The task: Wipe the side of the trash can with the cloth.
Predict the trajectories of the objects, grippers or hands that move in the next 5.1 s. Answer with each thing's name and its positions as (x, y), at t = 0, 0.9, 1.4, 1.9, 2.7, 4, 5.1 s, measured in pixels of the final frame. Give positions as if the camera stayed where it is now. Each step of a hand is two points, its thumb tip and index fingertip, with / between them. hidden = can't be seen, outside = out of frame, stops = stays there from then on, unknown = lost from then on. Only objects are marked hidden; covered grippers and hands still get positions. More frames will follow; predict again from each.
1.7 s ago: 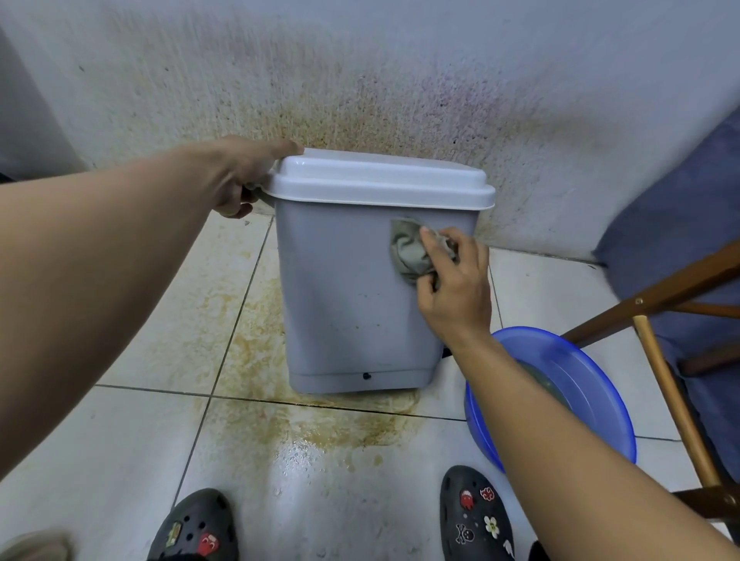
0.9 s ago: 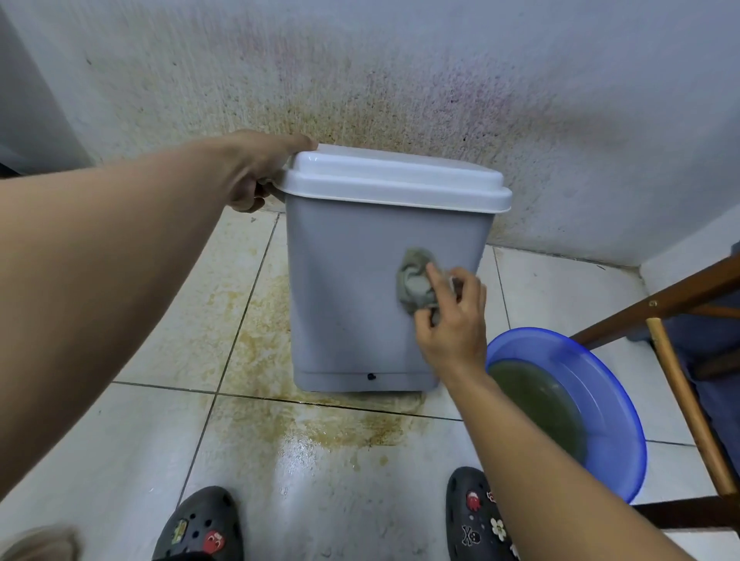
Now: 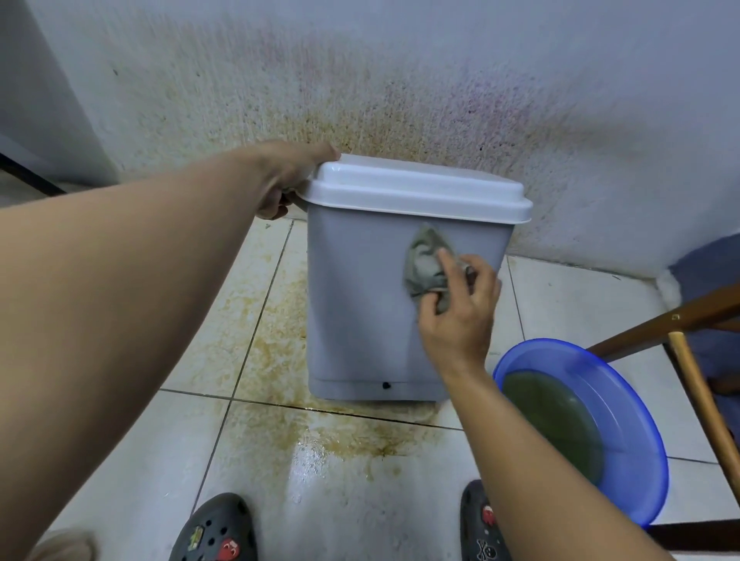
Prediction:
gray-green cloth: (430, 268) (311, 344) (373, 397) (400, 397) (476, 285) (398, 341) (403, 395)
right hand: (440, 294)/(442, 251) (337, 364)/(317, 338) (404, 415)/(388, 397) (406, 411)/(414, 390) (484, 284)/(500, 274) (408, 372)/(402, 339) (422, 408)/(410, 376)

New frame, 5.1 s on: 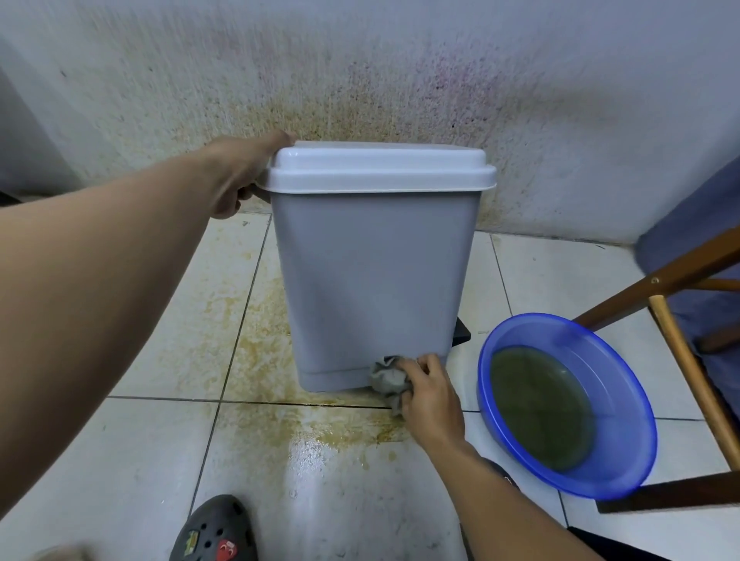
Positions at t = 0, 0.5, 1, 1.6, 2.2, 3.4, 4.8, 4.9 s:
gray pedal trash can with white lid: (375, 264) (370, 262) (371, 268) (385, 293) (384, 302) (384, 294) (373, 278) (373, 278)
gray-green cloth: (391, 382) (352, 227) (442, 314) (450, 317) (465, 299) (496, 276) (385, 419) (383, 410)
left hand: (294, 138)/(269, 167) (292, 131)/(268, 165) (292, 139)/(268, 165) (310, 201)/(262, 218) (366, 324)/(310, 331) (328, 221)/(350, 153) (331, 165)/(353, 112) (330, 166)/(353, 114)
right hand: (410, 393)/(396, 362) (356, 243)/(356, 209) (449, 325)/(463, 307) (464, 313)/(479, 303) (466, 289)/(470, 277) (515, 277)/(510, 251) (409, 456)/(389, 417) (405, 444)/(388, 398)

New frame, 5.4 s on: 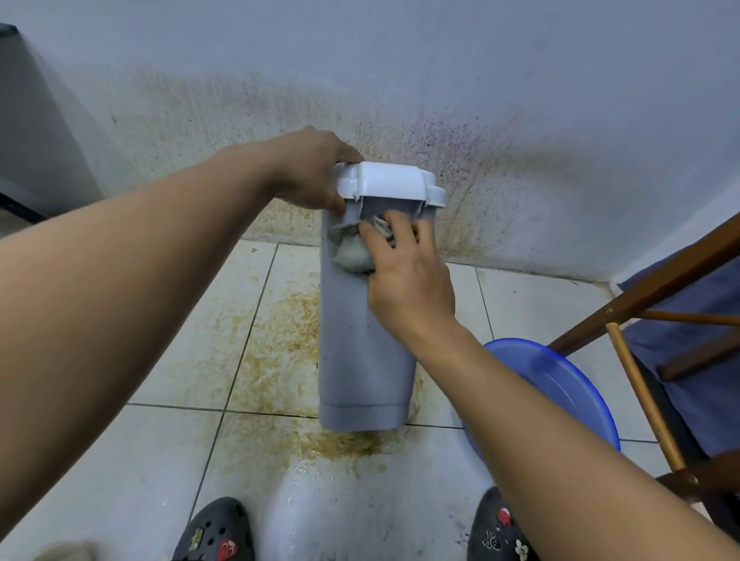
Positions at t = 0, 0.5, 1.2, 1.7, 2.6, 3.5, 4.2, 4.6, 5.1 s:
gray pedal trash can with white lid: (365, 301) (376, 295) (372, 298) (377, 294) (373, 282) (373, 287) (371, 293) stops
gray-green cloth: (357, 244) (343, 419) (374, 249) (349, 420) (326, 288) (325, 409) (333, 241) (370, 267) (394, 248)
left hand: (349, 204)/(363, 160) (346, 204)/(362, 169) (350, 205)/(362, 170) (348, 204)/(361, 175) (338, 197)/(357, 162) (334, 199)/(354, 166) stops
right hand: (386, 275)/(370, 230) (372, 454)/(354, 407) (406, 270)/(402, 242) (370, 444)/(362, 414) (350, 310)/(338, 278) (354, 412)/(333, 399) (343, 278)/(339, 213) (364, 299)/(384, 234) (383, 274)/(408, 208)

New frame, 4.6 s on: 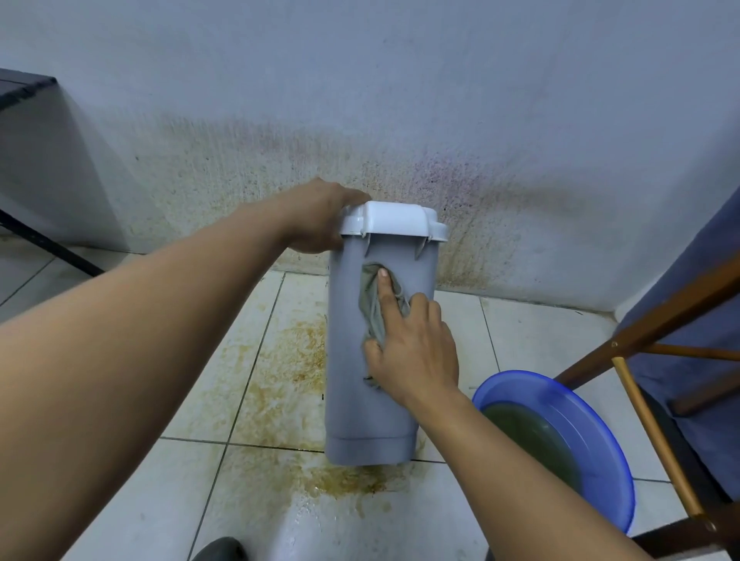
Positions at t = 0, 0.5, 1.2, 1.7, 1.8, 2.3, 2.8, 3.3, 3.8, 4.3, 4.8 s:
gray pedal trash can with white lid: (375, 330) (376, 331) (380, 329) (379, 323) (379, 322) (378, 320) (382, 321) (383, 329) (394, 366) (407, 371) (405, 369)
gray-green cloth: (377, 303) (400, 285) (424, 283) (382, 428) (378, 395) (327, 369) (368, 448) (423, 448) (429, 368) (442, 430) (439, 441)
left hand: (344, 241)/(367, 208) (339, 240)/(365, 205) (341, 236)/(365, 205) (341, 233)/(359, 206) (341, 234)/(359, 210) (338, 232)/(353, 214) (347, 233)/(364, 207) (345, 248)/(364, 221) (355, 300)/(386, 243) (353, 392)/(397, 332) (371, 400)/(414, 351)
right hand: (371, 334)/(390, 271) (389, 309)/(413, 246) (419, 302)/(432, 246) (391, 471)/(385, 405) (392, 424)/(381, 372) (361, 389)/(343, 368) (404, 467)/(383, 445) (423, 441)/(434, 429) (445, 355)/(447, 352) (482, 395)/(468, 395) (459, 362)/(489, 377)

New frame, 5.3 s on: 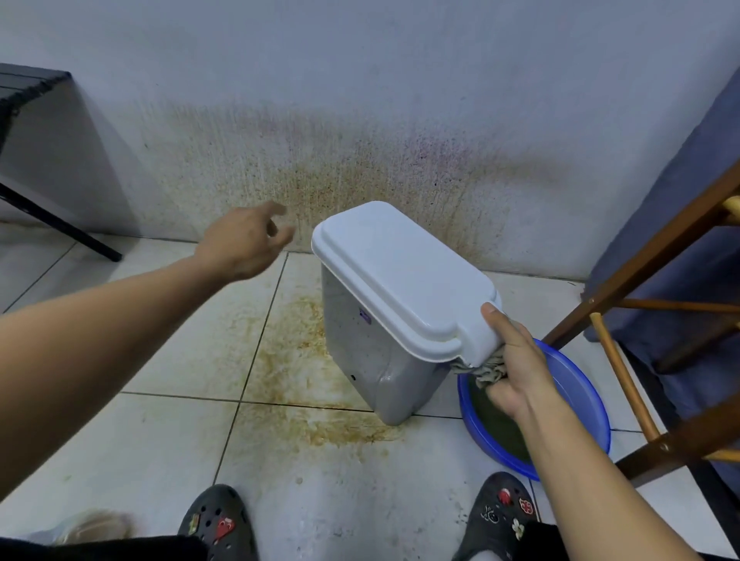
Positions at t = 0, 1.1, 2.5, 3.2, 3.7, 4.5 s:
gray pedal trash can with white lid: (395, 312) (351, 316) (356, 312) (360, 311) (363, 303) (375, 307)
gray-green cloth: (486, 368) (500, 318) (413, 308) (474, 319) (461, 295) (290, 277)
left hand: (295, 223)/(281, 210) (292, 269)/(275, 266) (300, 264)/(291, 259) (295, 257)/(296, 256) (302, 222)/(293, 241) (311, 217)/(300, 235)
right hand: (479, 305)/(485, 308) (506, 308)/(530, 294) (407, 340)/(402, 301) (476, 304)/(479, 276) (461, 293)/(490, 268) (315, 290)/(305, 276)

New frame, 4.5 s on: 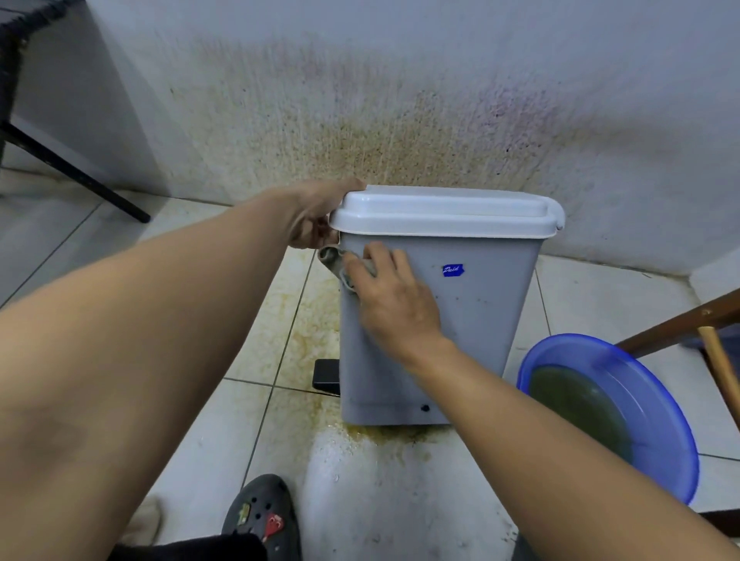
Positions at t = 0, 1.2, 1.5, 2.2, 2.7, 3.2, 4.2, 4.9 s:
gray pedal trash can with white lid: (437, 303) (424, 299) stops
gray-green cloth: (340, 265) (387, 418) (436, 414) (493, 269) (448, 349) (468, 314) (411, 405) (406, 256)
left hand: (366, 188)/(351, 211) (364, 173)/(339, 199) (359, 178)/(340, 196) (356, 185)/(342, 199) (361, 182)/(343, 199) (357, 187)/(346, 200) stops
right hand: (370, 283)/(358, 264) (416, 442)/(403, 422) (460, 446)/(440, 419) (513, 285)/(504, 254) (465, 367)/(455, 338) (482, 336)/(480, 296) (430, 429)/(414, 391) (424, 274)/(418, 243)

